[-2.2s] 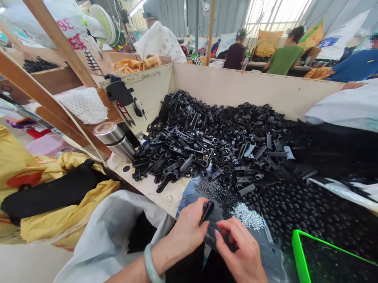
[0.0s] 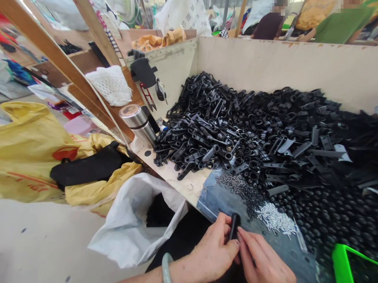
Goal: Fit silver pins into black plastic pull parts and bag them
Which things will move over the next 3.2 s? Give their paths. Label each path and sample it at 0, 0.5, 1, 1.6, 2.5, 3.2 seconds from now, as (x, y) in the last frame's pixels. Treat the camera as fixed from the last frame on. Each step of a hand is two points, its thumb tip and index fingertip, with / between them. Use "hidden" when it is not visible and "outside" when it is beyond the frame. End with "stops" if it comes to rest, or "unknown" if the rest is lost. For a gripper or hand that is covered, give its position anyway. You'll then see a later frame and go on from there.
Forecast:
right hand: (243, 248)/(237, 232) (244, 244)/(237, 231) (249, 242)/(237, 231) (255, 262)/(234, 234) (241, 227)/(236, 231) (245, 227)/(238, 231)

